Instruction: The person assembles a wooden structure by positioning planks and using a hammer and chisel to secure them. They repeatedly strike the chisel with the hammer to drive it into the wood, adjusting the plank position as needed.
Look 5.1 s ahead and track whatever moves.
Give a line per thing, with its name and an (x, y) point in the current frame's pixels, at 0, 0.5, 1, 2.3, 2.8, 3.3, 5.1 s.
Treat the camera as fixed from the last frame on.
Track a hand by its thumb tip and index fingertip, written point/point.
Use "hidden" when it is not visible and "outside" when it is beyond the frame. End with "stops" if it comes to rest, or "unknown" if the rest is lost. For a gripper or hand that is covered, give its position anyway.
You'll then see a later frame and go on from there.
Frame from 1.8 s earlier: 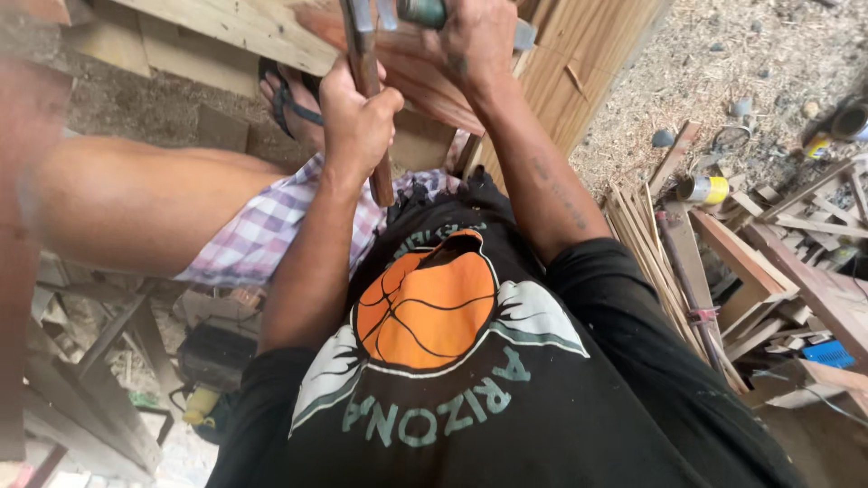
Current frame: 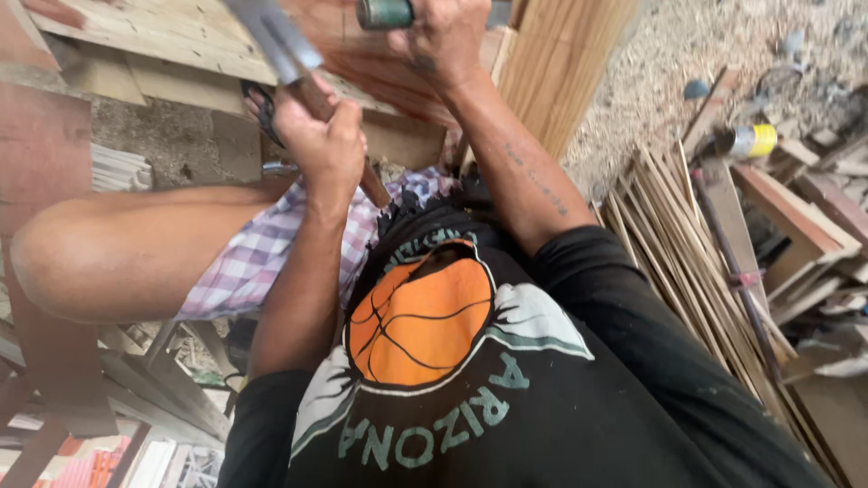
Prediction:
claw hammer with wooden handle: (309, 92) (341, 84) (365, 75) (360, 85) (391, 115) (312, 83) (375, 84)
chisel with green handle: hidden (443, 5) outside hidden hidden outside (452, 8)
left hand: (358, 108)/(339, 86) (374, 99)/(354, 66) (385, 107)/(374, 91) (387, 104)/(372, 94) (401, 134)/(373, 116) (341, 115)/(324, 82) (394, 112)/(381, 99)

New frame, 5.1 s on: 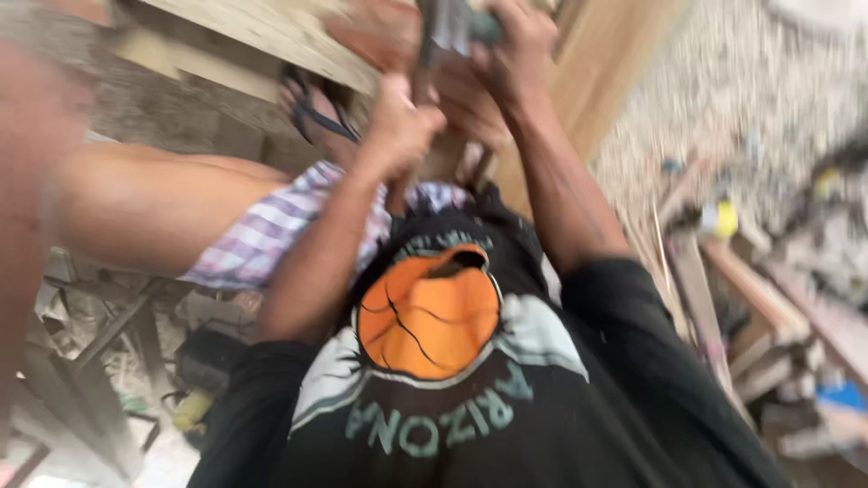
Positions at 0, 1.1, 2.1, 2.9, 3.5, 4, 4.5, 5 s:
claw hammer with wooden handle: (425, 81) (404, 91) (467, 104) (459, 97) (444, 83) (515, 63) (522, 42) (517, 52)
chisel with green handle: (502, 33) (519, 48) (525, 63) outside hidden hidden hidden hidden
left hand: (436, 109)/(427, 96) (422, 123)/(412, 109) (452, 117)/(447, 101) (445, 115)/(436, 96) (445, 103)/(428, 78) (501, 81)/(489, 35) (502, 45)/(508, 6) (505, 44)/(507, 11)
right hand: (480, 27)/(496, 23) (475, 39)/(499, 26) (494, 34)/(514, 49) outside outside outside unknown

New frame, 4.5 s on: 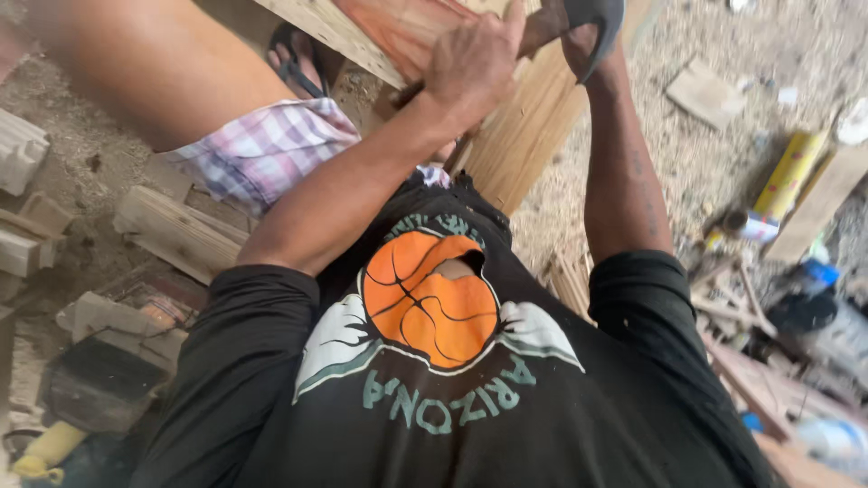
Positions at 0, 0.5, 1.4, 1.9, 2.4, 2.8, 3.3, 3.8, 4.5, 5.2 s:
claw hammer with wooden handle: (532, 34) (527, 41) (351, 17) (350, 29) stops
chisel with green handle: hidden hidden (458, 139) (386, 155) (320, 181) (399, 122) (459, 23) (487, 35) (513, 41) (513, 39)
left hand: (507, 44)/(517, 9) (510, 42)/(517, 12) (378, 25)/(350, 21) (386, 130)/(402, 136) (340, 179)/(335, 177) (404, 148)/(394, 135) (446, 38)/(463, 23) (478, 41)/(493, 39) (506, 42)/(519, 39) (491, 40)/(502, 40)

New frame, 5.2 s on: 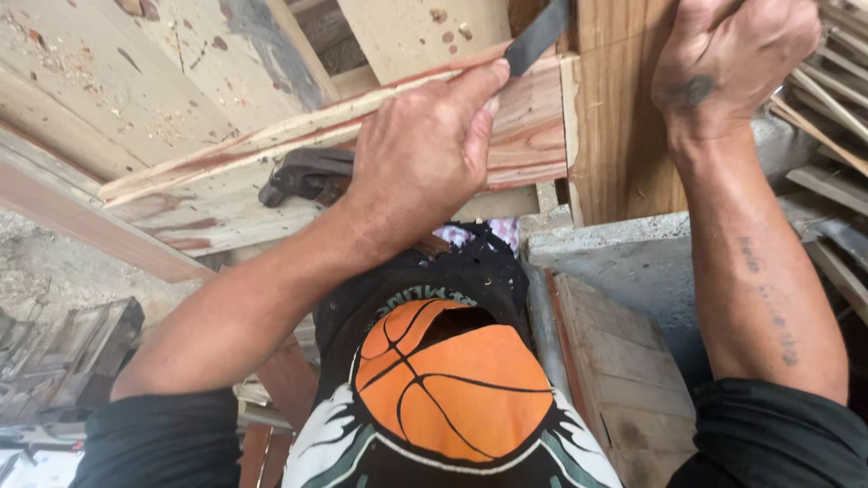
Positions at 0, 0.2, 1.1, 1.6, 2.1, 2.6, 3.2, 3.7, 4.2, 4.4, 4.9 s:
claw hammer with wooden handle: (336, 190) (336, 190) (336, 190) (336, 190) (336, 190) (331, 175) (272, 270) (286, 315) (276, 321) (248, 313) (213, 291)
chisel with green handle: (505, 65) (498, 64) (500, 80) outside (454, 183) (537, 97) (372, 208) (288, 256) (155, 162) (132, 156) hidden
left hand: (479, 111)/(493, 74) (477, 62)/(487, 34) (477, 79)/(490, 39) (443, 18)/outside (459, 215)/(450, 175) (381, 155)/(333, 149) (301, 263)/(288, 249) (295, 303)/(301, 304) (290, 307)/(294, 314) (260, 294)/(261, 300) (230, 278)/(230, 282)
right hand: outside/(726, 1) outside outside outside (559, 54)/(568, 5) (511, 122)/(508, 107) (357, 218)/(343, 202) (275, 259)/(271, 250) (149, 172)/(132, 165) (129, 165)/(110, 162) unknown

